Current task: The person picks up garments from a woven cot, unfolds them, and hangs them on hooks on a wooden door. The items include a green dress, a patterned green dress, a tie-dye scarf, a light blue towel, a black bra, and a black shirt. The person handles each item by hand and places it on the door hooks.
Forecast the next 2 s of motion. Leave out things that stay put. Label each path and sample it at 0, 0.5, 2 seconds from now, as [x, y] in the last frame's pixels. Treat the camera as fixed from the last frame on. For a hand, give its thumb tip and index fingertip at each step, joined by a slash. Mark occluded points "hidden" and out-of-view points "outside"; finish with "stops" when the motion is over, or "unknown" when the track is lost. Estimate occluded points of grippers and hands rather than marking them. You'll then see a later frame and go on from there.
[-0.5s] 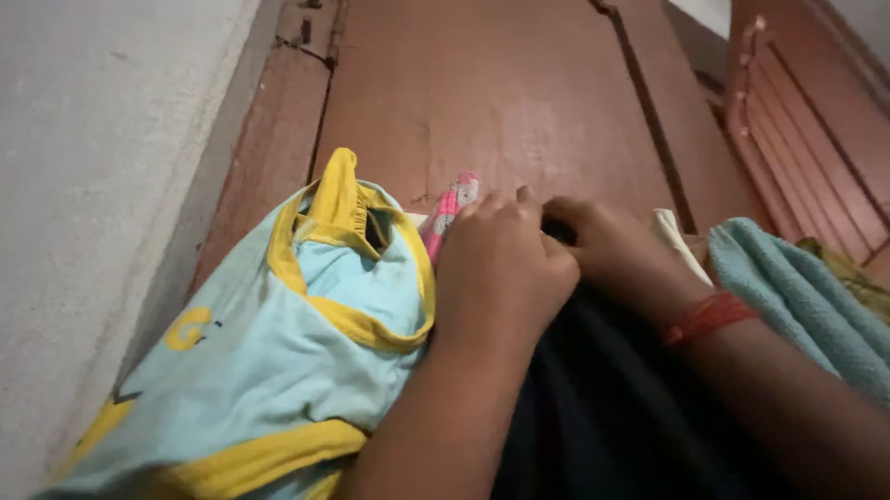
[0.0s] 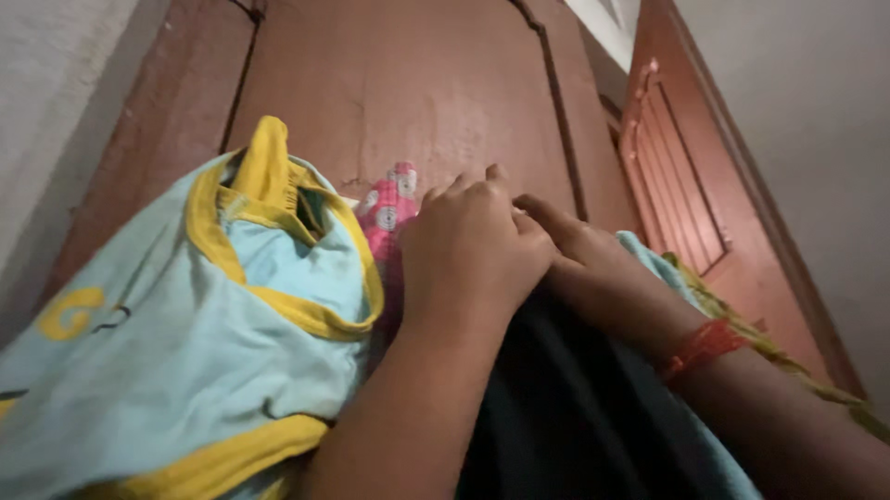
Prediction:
black garment: [570, 410] [346, 389] hidden
left hand: [509, 213]/[494, 175] [561, 187]/[537, 156] [808, 158]/[865, 152]
right hand: [525, 244]/[525, 206] [573, 204]/[548, 182] outside/[888, 128]

